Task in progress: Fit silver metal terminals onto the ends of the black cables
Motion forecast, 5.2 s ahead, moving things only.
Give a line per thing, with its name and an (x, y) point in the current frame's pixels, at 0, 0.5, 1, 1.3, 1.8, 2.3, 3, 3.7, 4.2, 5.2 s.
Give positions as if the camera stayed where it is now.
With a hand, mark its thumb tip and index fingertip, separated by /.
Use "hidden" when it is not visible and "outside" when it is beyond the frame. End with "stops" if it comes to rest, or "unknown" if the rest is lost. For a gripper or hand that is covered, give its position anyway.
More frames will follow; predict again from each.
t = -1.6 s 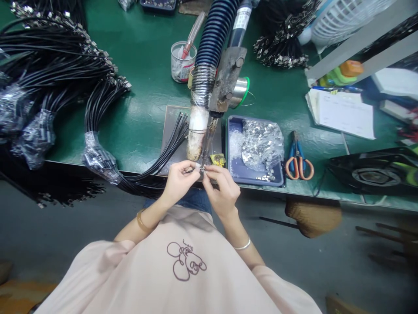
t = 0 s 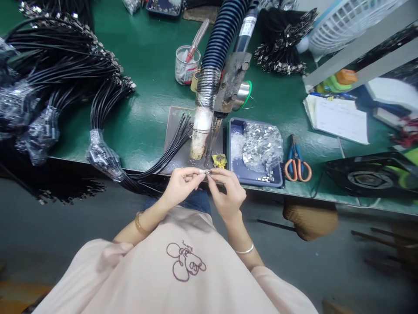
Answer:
black cable: (191, 176) (192, 170) (192, 170) (192, 174) (192, 183) (192, 188) (191, 186) (196, 183) (204, 198) (196, 181)
silver metal terminal: (207, 173) (205, 170) (205, 170) (207, 171) (208, 182) (207, 186) (206, 183) (213, 182) (221, 202) (212, 177)
left hand: (210, 175)/(205, 180) (206, 169)/(202, 173) (205, 170)/(201, 174) (209, 172)/(202, 178) (209, 182)/(204, 193) (209, 190)/(205, 191) (211, 187)/(203, 189) (215, 186)/(209, 188) (218, 202)/(215, 210) (210, 183)/(205, 183)
right hand: (210, 176)/(208, 178) (209, 173)/(205, 176) (207, 173)/(205, 178) (211, 175)/(207, 178) (215, 177)/(216, 183) (209, 185)/(206, 189) (209, 187)/(207, 192) (241, 163)/(240, 165) (236, 158)/(236, 162) (245, 164)/(245, 167)

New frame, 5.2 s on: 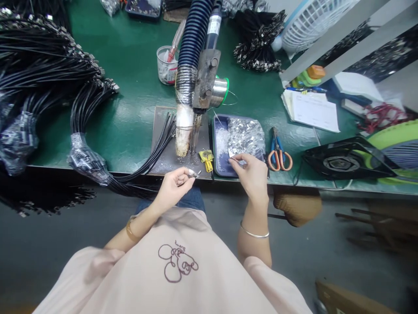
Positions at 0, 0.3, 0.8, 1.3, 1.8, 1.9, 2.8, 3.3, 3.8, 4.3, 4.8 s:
black cable: (184, 179) (182, 179) (185, 180) (186, 181) (184, 183) (184, 183) (179, 171) (178, 168) (179, 169) (187, 198) (159, 155)
silver metal terminal: (199, 174) (198, 173) (198, 172) (199, 173) (201, 177) (200, 178) (193, 169) (192, 164) (193, 167) hidden hidden
left hand: (197, 180)/(193, 180) (195, 178)/(191, 183) (193, 179)/(190, 182) (192, 179)/(190, 183) (197, 180)/(194, 185) (197, 181)/(195, 185) (194, 170)/(191, 172) (190, 167)/(190, 168) (191, 169)/(189, 171) (197, 203)/(196, 205) (166, 151)/(168, 148)
right hand: (230, 158)/(231, 162) (226, 160)/(227, 164) (202, 171)/(198, 179) (201, 173)/(198, 181) (203, 172)/(204, 181) (203, 172)/(203, 181) (197, 172)/(195, 177) (197, 168)/(195, 173) (197, 170)/(196, 176) (245, 171)/(246, 170) (251, 159)/(251, 162)

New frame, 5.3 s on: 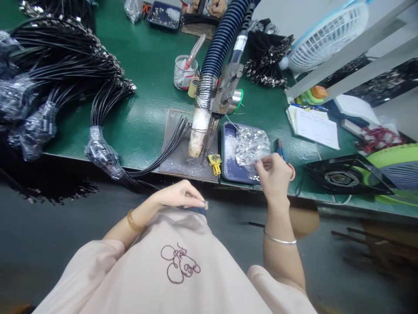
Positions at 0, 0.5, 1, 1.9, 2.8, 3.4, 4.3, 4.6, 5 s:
black cable: (195, 206) (189, 170) (192, 176) (188, 176) (189, 171) stops
silver metal terminal: (257, 161) (215, 174) (205, 173) (209, 166) (204, 169) stops
left hand: (206, 206)/(206, 210) (206, 171)/(196, 171) (210, 174)/(200, 182) (204, 173)/(197, 187) (207, 169)/(200, 176) (204, 164)/(199, 171) (205, 166)/(199, 171) (204, 170)/(198, 174) (203, 170)/(198, 176)
right hand: (257, 160)/(260, 164) (218, 174)/(218, 179) (206, 174)/(204, 175) (219, 169)/(212, 171) (208, 172)/(209, 176) (207, 171)/(204, 174) (206, 172)/(204, 176) stops

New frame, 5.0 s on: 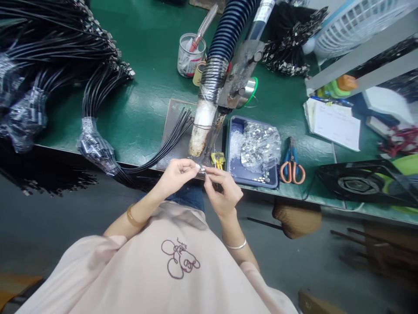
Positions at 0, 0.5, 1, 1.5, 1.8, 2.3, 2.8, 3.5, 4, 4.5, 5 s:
left hand: (204, 171)/(198, 177) (206, 168)/(197, 173) (213, 164)/(200, 169) (205, 168)/(199, 172) (206, 165)/(200, 170) (206, 166)/(198, 172) (207, 164)/(200, 168) (204, 173)/(196, 180) (206, 172)/(198, 176) (204, 169)/(200, 170) (205, 168)/(199, 168)
right hand: (207, 176)/(204, 180) (214, 173)/(214, 174) (209, 170)/(209, 176) (209, 172)/(209, 179) (208, 170)/(207, 177) (209, 171)/(208, 179) (208, 169)/(208, 177) (209, 174)/(208, 179) (217, 170)/(216, 175) (207, 171)/(205, 175) (208, 172)/(205, 177)

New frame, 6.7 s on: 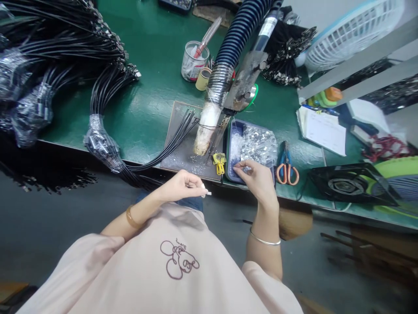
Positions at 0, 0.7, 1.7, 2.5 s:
black cable: (194, 187) (194, 178) (193, 174) (193, 165)
silver metal terminal: (209, 194) (205, 173) (206, 167) (207, 164)
left hand: (211, 194)/(201, 199) (203, 178)/(198, 179) (203, 171)/(202, 175) (205, 165)/(203, 170)
right hand: (231, 164)/(234, 170) (210, 171)/(210, 174) (212, 174)/(212, 176) (211, 168)/(208, 172)

